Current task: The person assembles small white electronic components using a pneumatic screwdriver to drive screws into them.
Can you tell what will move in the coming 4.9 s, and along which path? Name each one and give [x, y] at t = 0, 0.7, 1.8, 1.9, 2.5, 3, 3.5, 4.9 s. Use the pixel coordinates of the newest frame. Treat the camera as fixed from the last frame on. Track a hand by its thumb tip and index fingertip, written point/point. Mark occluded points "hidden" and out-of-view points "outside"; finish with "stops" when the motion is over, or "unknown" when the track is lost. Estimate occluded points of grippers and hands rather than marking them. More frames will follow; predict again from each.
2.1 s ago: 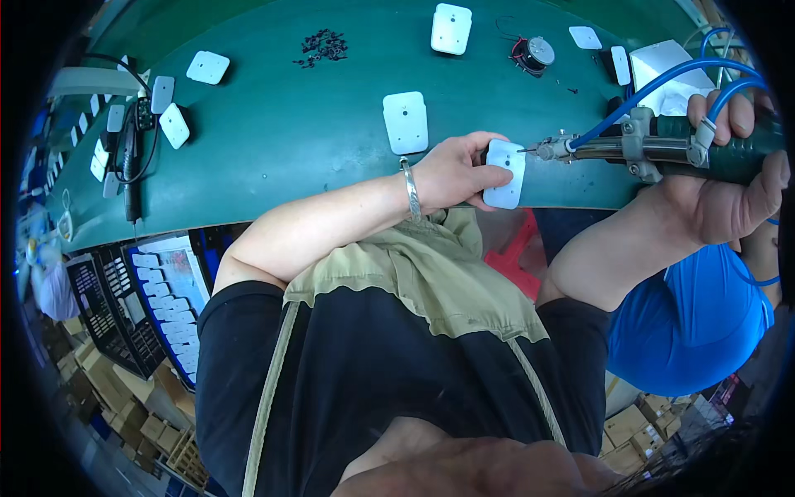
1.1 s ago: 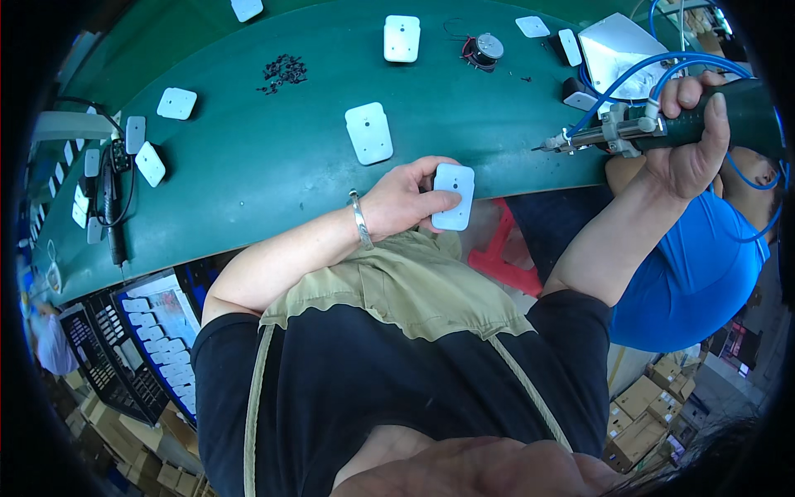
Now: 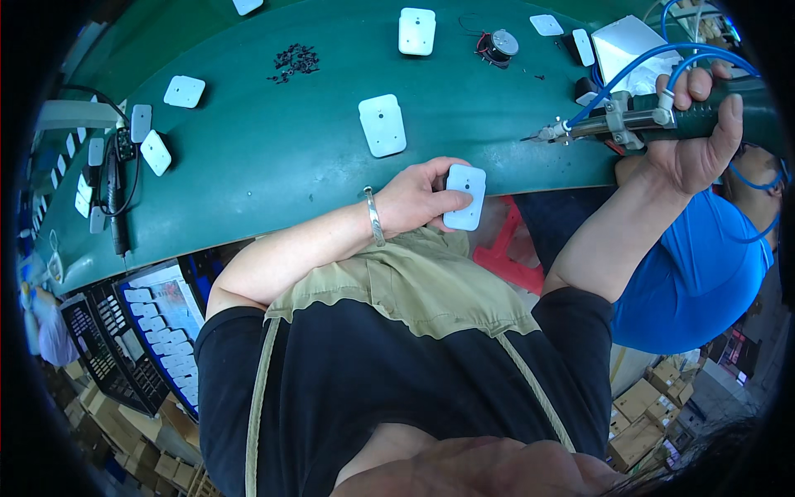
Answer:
green pneumatic screwdriver with blue hoses: [658, 119] [659, 122] [631, 134] [625, 128] [657, 158] [649, 162] [648, 168] [653, 173]
white-faced electronic component: hidden [461, 202] [486, 169] [486, 171] [473, 166] [479, 158] [482, 159] [492, 163]
right hand: [741, 107]/[721, 70] [741, 112]/[724, 70] [738, 110]/[706, 59] [738, 110]/[706, 60] unknown

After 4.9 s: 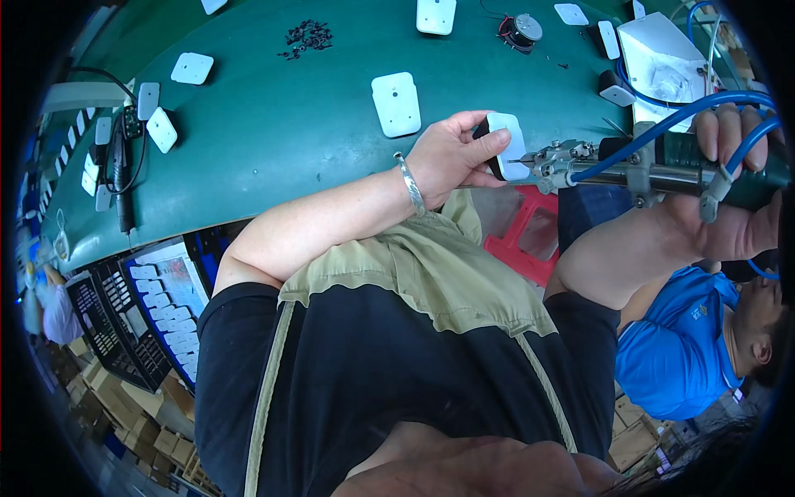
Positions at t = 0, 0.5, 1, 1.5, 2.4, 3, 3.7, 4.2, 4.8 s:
green pneumatic screwdriver with blue hoses: [671, 170] [680, 258] [692, 186] [692, 115] [669, 105] [663, 141] [650, 139] [678, 161] [670, 171]
white-faced electronic component: [506, 147] [493, 148] outside outside outside hidden hidden hidden hidden
white-faced electronic component: hidden hidden outside outside [494, 7] [484, 164] [490, 164] [475, 182] [491, 151]
left hand: [513, 132]/[513, 124] [491, 135]/[497, 120] outside outside outside [498, 157]/[501, 144] [503, 155]/[508, 138] [487, 172]/[493, 158] [494, 142]/[501, 129]

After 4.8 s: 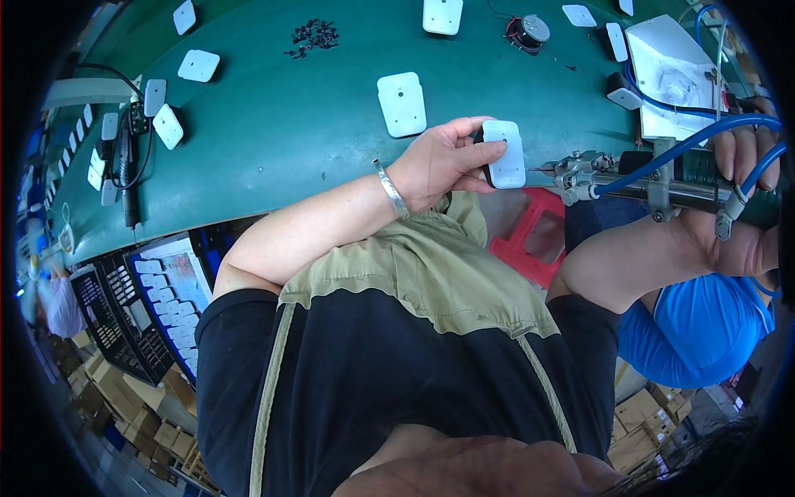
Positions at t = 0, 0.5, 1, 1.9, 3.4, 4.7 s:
green pneumatic screwdriver with blue hoses: [683, 184] [670, 180] [689, 181] [664, 179] [662, 144] [639, 135]
white-faced electronic component: [401, 104] [401, 104] [401, 104] [401, 104] [402, 104] [460, 131]
left hand: [507, 146]/[514, 132] [510, 145]/[517, 131] [508, 151]/[508, 132] [522, 149]/[522, 133] [414, 114]/[392, 66] [466, 125]/[476, 106]

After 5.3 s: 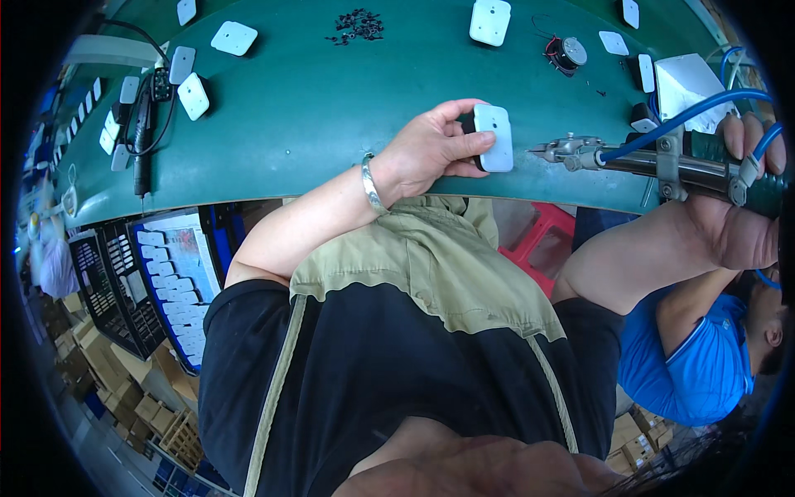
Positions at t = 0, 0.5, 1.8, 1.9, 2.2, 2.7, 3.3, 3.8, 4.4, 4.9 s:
green pneumatic screwdriver with blue hoses: [689, 165] [684, 173] [707, 181] [708, 183] [696, 154] [693, 153] [684, 153] [694, 156] [688, 169] [682, 175]
white-faced electronic component: [493, 138] [512, 145] outside outside stops
white-faced electronic component: [489, 21] [489, 21] [489, 21] [489, 21] [489, 23] [509, 128] [511, 146] [482, 129] [513, 135] [516, 132]
left hand: [492, 135]/[495, 113] [517, 141]/[520, 122] outside outside [502, 26]/[480, 1] [522, 127]/[529, 107] [522, 148]/[530, 131] [500, 130]/[507, 112] [513, 126]/[522, 116] [516, 123]/[527, 115]

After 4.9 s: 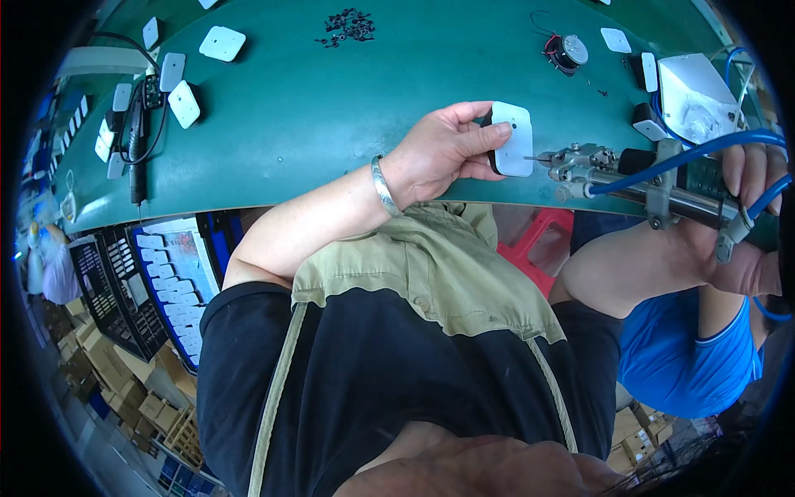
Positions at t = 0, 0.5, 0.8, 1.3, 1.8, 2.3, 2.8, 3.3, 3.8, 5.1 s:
green pneumatic screwdriver with blue hoses: [683, 189] [691, 175] [686, 181] [670, 173] [687, 219] [696, 192] [700, 181] [722, 164] [715, 147] [696, 145]
white-faced electronic component: [511, 139] [487, 129] [504, 137] [510, 139] [462, 107] outside outside outside stops
white-faced electronic component: outside outside outside outside outside outside outside outside outside [469, 143]
left hand: [511, 128]/[523, 119] [485, 122]/[487, 106] [506, 128]/[509, 113] [516, 133]/[513, 113] [472, 93]/[476, 75] outside outside outside outside [485, 140]/[490, 115]

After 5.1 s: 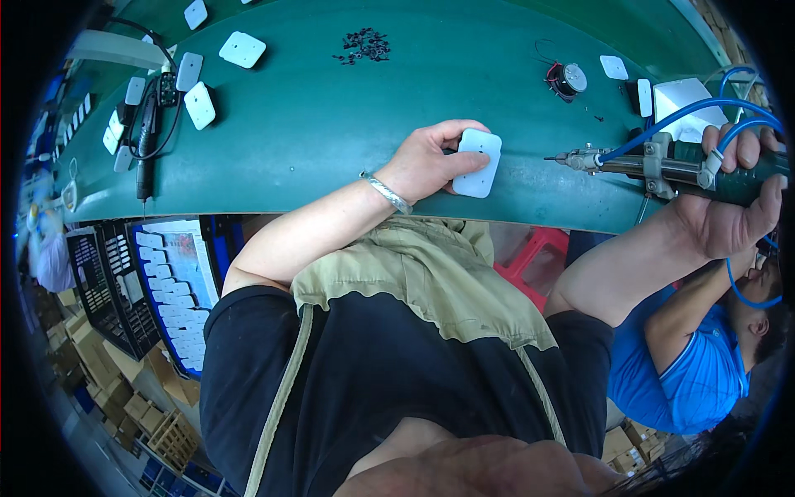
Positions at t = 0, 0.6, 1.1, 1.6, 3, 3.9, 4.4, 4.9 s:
green pneumatic screwdriver with blue hoses: [681, 166] [687, 176] [681, 174] [733, 162] [677, 167] [678, 162] [666, 162] [664, 163]
white-faced electronic component: [476, 163] [477, 173] [507, 181] [471, 161] [473, 172] [471, 173] [506, 177] [512, 171]
left hand: [489, 161]/[495, 137] [491, 170]/[497, 150] [525, 182]/[526, 163] [468, 162]/[472, 141] [484, 170]/[486, 149] [482, 171]/[485, 149] [520, 176]/[522, 157] [529, 170]/[529, 152]

